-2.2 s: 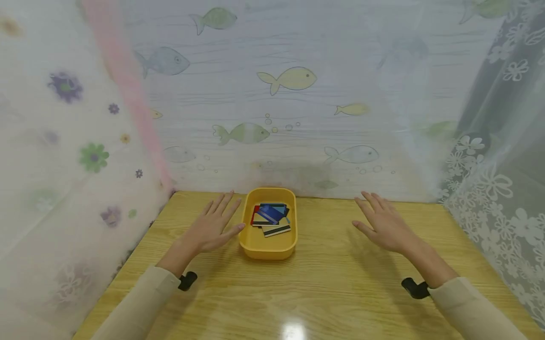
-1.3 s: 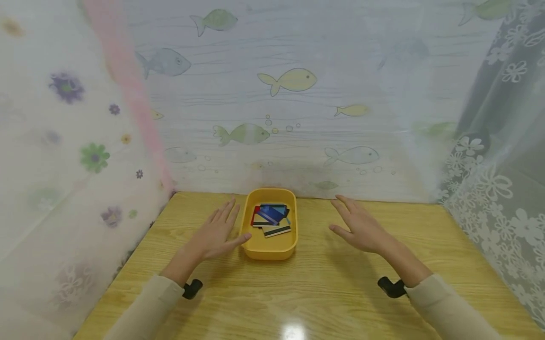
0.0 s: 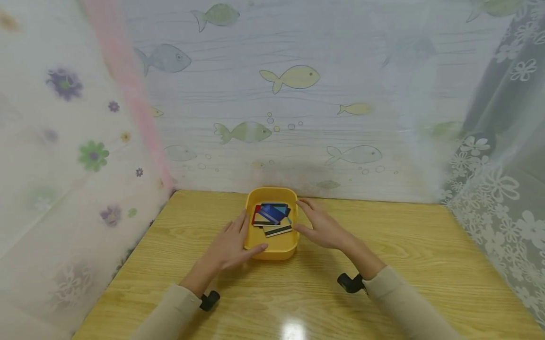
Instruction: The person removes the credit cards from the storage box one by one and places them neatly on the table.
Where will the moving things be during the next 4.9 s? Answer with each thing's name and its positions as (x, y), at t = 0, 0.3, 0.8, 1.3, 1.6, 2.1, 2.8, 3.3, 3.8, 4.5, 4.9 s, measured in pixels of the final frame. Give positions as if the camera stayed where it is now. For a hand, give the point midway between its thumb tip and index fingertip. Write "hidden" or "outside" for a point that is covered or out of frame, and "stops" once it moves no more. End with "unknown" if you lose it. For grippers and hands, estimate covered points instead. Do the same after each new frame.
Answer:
right hand: (292, 212) (285, 215) (275, 212) (270, 211) (269, 213) (270, 216) (270, 216) (271, 213) (271, 208) (274, 202) (277, 202)

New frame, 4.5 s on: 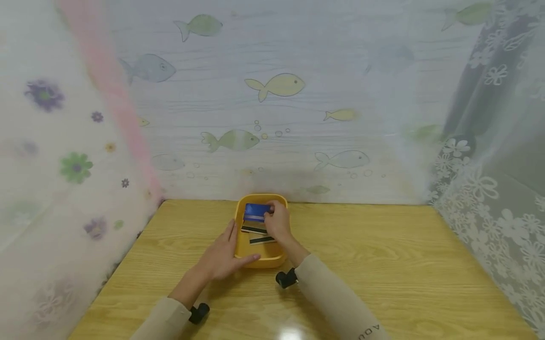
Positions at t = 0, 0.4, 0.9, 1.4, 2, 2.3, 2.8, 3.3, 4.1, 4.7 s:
dark blue credit card: (257, 212) (260, 212) (268, 213) (275, 213) (287, 211) (291, 210) (299, 209) (306, 209) (307, 216) (305, 217)
right hand: (264, 208) (267, 208) (274, 208) (283, 207) (294, 205) (299, 205) (306, 203) (314, 203) (314, 213) (312, 214)

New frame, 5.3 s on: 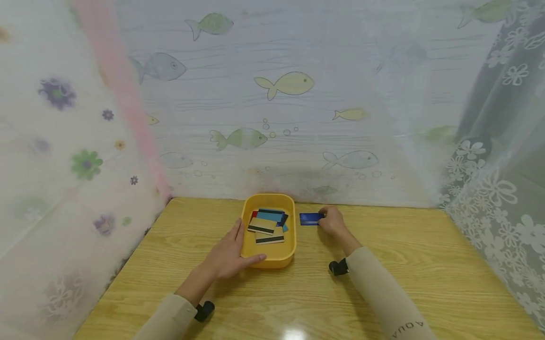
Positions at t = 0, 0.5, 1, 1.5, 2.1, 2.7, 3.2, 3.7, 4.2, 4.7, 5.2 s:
right hand: (317, 217) (317, 217) (318, 214) (317, 212) (307, 215) (296, 217) (280, 220) (266, 222) (261, 221) (263, 219) (265, 227)

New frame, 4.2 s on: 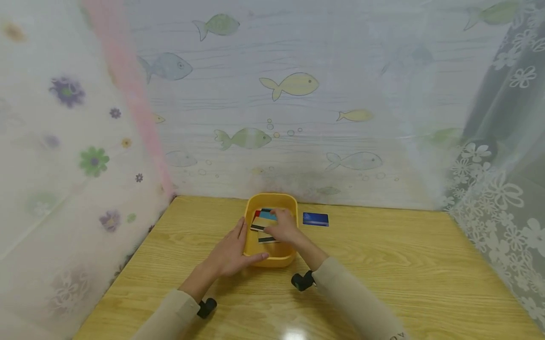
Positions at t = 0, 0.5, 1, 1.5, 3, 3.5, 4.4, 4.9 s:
gold card with black stripe: (262, 225) (262, 225) (262, 224) (263, 224) (267, 217) (274, 213) (287, 215) (297, 216)
right hand: (264, 221) (266, 219) (268, 227) (268, 224) (273, 210) (280, 208) (294, 209) (304, 209)

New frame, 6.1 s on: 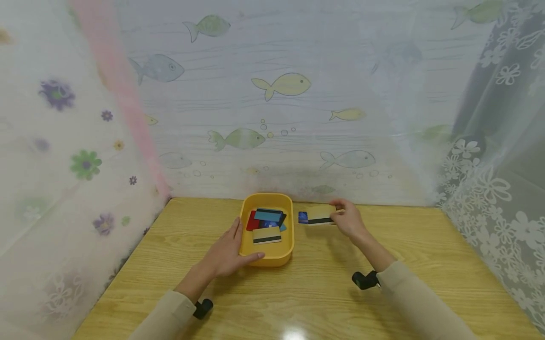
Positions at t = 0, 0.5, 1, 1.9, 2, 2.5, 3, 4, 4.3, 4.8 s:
gold card with black stripe: (321, 214) (331, 216) (337, 218) stops
right hand: (328, 209) (337, 210) (344, 211) (345, 214) (345, 214) (345, 216) (344, 217) (336, 213) (327, 213) (315, 216)

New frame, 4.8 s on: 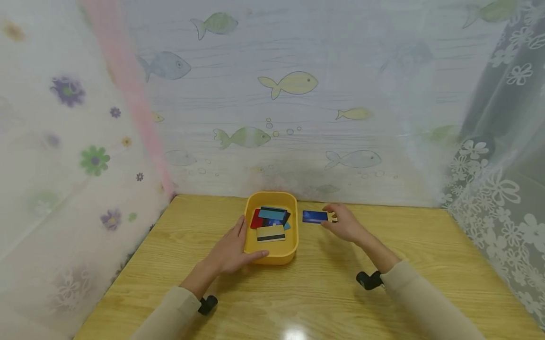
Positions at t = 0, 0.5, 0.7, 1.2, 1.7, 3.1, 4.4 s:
right hand: (319, 216) (304, 220) (296, 221) (276, 228) (265, 225) (268, 227) (273, 218)

